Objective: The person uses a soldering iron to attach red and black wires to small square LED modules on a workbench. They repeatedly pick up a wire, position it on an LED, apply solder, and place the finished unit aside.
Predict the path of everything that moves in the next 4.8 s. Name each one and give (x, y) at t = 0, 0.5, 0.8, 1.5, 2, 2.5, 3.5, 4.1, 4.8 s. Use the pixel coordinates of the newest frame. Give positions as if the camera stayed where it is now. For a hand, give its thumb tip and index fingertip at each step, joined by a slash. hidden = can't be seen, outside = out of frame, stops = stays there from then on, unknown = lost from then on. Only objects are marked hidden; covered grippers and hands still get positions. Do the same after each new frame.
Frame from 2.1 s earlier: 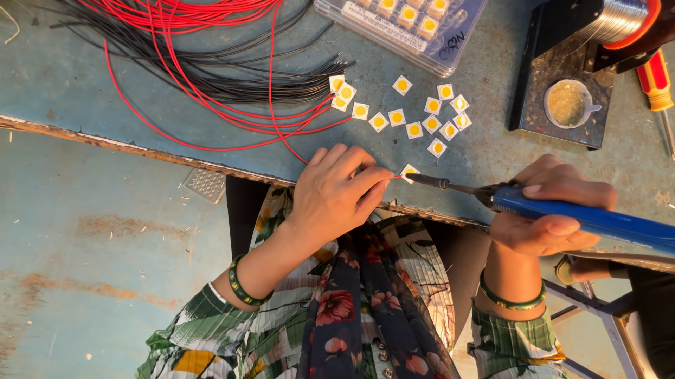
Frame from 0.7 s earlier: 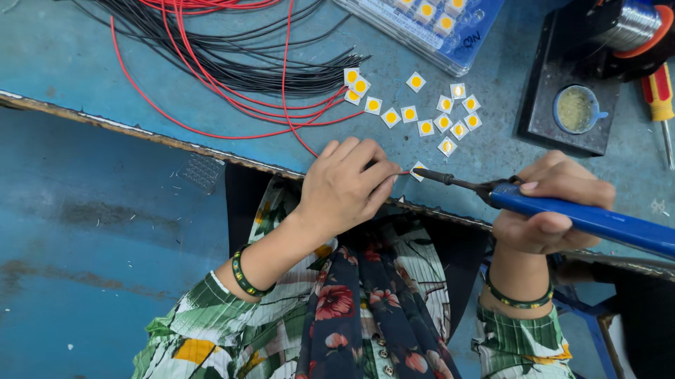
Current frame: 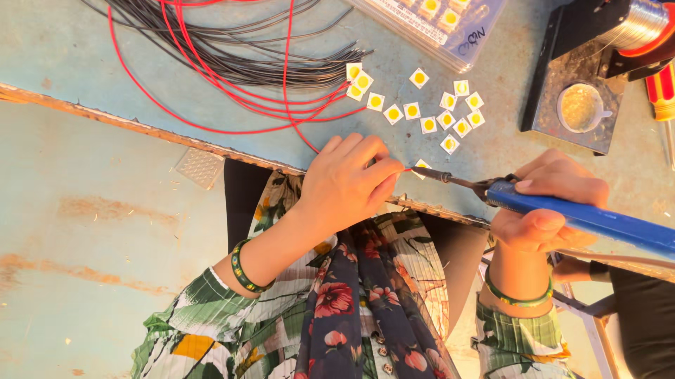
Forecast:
blue soldering iron: (538, 203) (543, 206) (540, 206) (535, 204) (534, 206) (530, 210) (630, 200) (611, 187) (607, 172)
square white and yellow LED module: (422, 168) (422, 168) (422, 168) (422, 168) (422, 168) (422, 168) (422, 167) (385, 130) (365, 103)
red wire: (287, 109) (286, 109) (288, 109) (291, 109) (292, 109) (293, 109) (291, 105) (246, 79) (231, 69)
right hand: (547, 218)/(549, 188) (567, 224)/(566, 193) (554, 225)/(554, 191) (539, 220)/(544, 182) (538, 223)/(545, 185) (527, 224)/(534, 185) (647, 228)/(656, 197) (636, 220)/(618, 187) (627, 197)/(583, 189)

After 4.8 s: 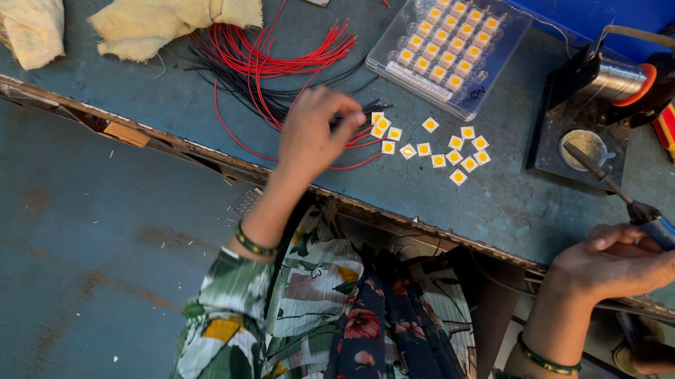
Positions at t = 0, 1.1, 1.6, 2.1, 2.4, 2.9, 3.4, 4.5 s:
blue soldering iron: (656, 228) (625, 151) (624, 152) (623, 152) (660, 205) (650, 228) (654, 242) (667, 245)
square white and yellow LED module: (408, 152) (408, 152) (408, 152) (408, 152) (408, 152) (406, 150) (423, 199) (434, 203)
red wire: hidden hidden hidden (226, 238) (342, 161) (320, 200) (317, 224) hidden
right hand: outside/(632, 246) outside/(651, 211) unknown

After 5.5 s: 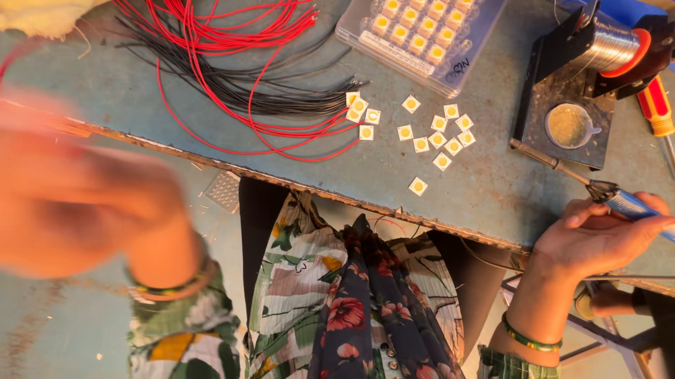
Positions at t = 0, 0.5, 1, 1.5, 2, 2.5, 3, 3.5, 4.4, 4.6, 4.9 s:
blue soldering iron: (633, 207) (641, 236) (571, 228) (548, 229) (534, 226) (528, 225) (531, 221) (524, 218) (519, 214) (517, 212) (524, 204)
red wire: (11, 58) (291, 128) (295, 134) (298, 136) (299, 138) (300, 139) (304, 138) (305, 138) (306, 136) stops
left hand: (83, 133)/(33, 128) (394, 198)/(396, 189) (404, 201)/(402, 192) (407, 202)/(403, 194) (408, 200)/(404, 194) (408, 198)/(404, 194) (410, 197)/(406, 192) (410, 199)/(406, 192) (411, 195)/(406, 192) stops
right hand: (671, 230)/(631, 204) outside/(652, 230) (618, 250)/(621, 228) (563, 255)/(571, 219) (541, 248)/(551, 208) (532, 245)/(541, 205) (540, 243)/(553, 213) (524, 235)/(534, 196) (504, 221)/(516, 191) (498, 215)/(512, 191) (521, 212)/(531, 186)

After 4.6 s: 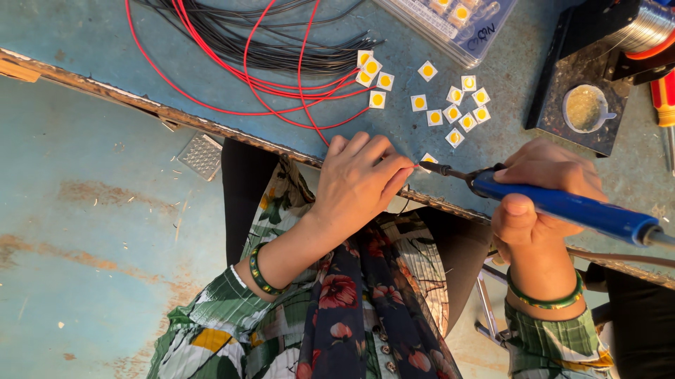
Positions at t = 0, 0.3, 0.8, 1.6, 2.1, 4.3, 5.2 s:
blue soldering iron: (527, 195) (533, 187) (623, 210) (587, 207) (579, 182) (562, 193) (566, 199)
square white and yellow LED module: (428, 162) (428, 162) (428, 162) (426, 151) (389, 104) (393, 82) (393, 82)
square white and yellow LED module: (419, 102) (419, 102) (419, 102) (419, 102) (419, 102) (419, 102) (404, 107)
red wire: (302, 98) (302, 97) (301, 97) (300, 92) (251, 55) (248, 32) (248, 32)
left hand: (410, 170)/(405, 166) (410, 169)/(405, 165) (409, 169)/(403, 167) (405, 170)/(400, 159) (373, 116)/(365, 108) unknown
right hand: (511, 197)/(521, 172) (532, 195)/(538, 169) (673, 249)/(642, 209) (622, 236)/(608, 196) (615, 215)/(595, 180) (599, 228)/(569, 197) (602, 230)/(575, 197)

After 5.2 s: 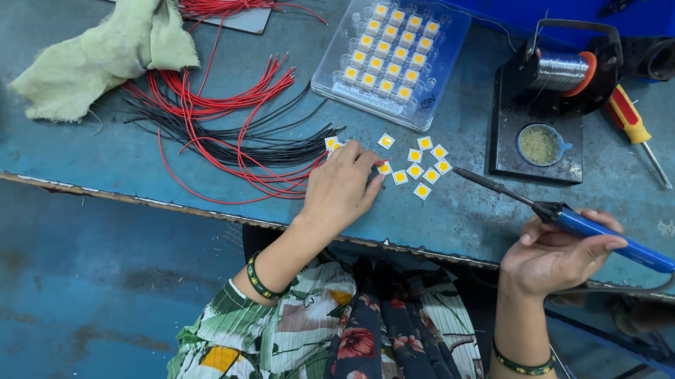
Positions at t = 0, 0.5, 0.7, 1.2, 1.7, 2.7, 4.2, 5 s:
blue soldering iron: (575, 223) (578, 223) (579, 223) (582, 226) (553, 241) (515, 231) stops
square white and yellow LED module: (384, 167) (384, 181) (389, 197) (397, 210) stops
red wire: (253, 160) (248, 157) (256, 169) (250, 177) (258, 180) (256, 159) stops
left hand: (380, 180)/(376, 164) (382, 193)/(381, 170) (390, 206)/(383, 185) (380, 213)/(381, 203) (389, 216)/(382, 211) (392, 213)/(391, 209) stops
right hand: (621, 251)/(585, 220) (627, 252)/(587, 219) (628, 252)/(589, 219) (635, 249)/(591, 224) (613, 261)/(590, 228) (540, 256)/(556, 211) (539, 254)/(550, 212) (536, 251)/(537, 210)

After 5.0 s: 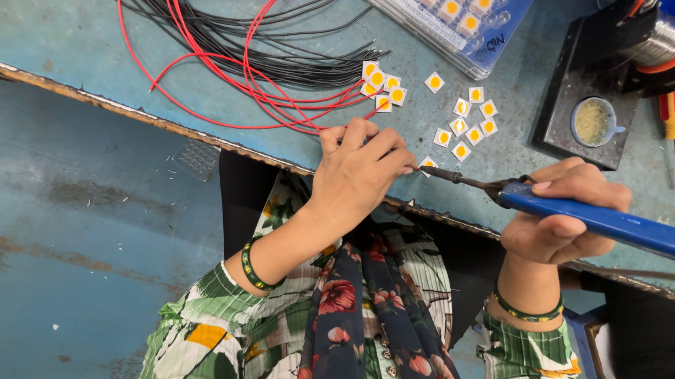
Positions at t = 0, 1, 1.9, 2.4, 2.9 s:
blue soldering iron: (546, 204) (547, 200) (542, 203) (554, 203) (601, 202)
left hand: (404, 168)/(408, 165) (406, 166)/(407, 162) (413, 163)/(410, 158) (411, 155)/(410, 155) (410, 155)/(410, 156)
right hand: (566, 234)/(579, 192) (565, 226)/(578, 184) (546, 225)/(568, 186) (565, 228)/(597, 193) (628, 228)/(635, 194)

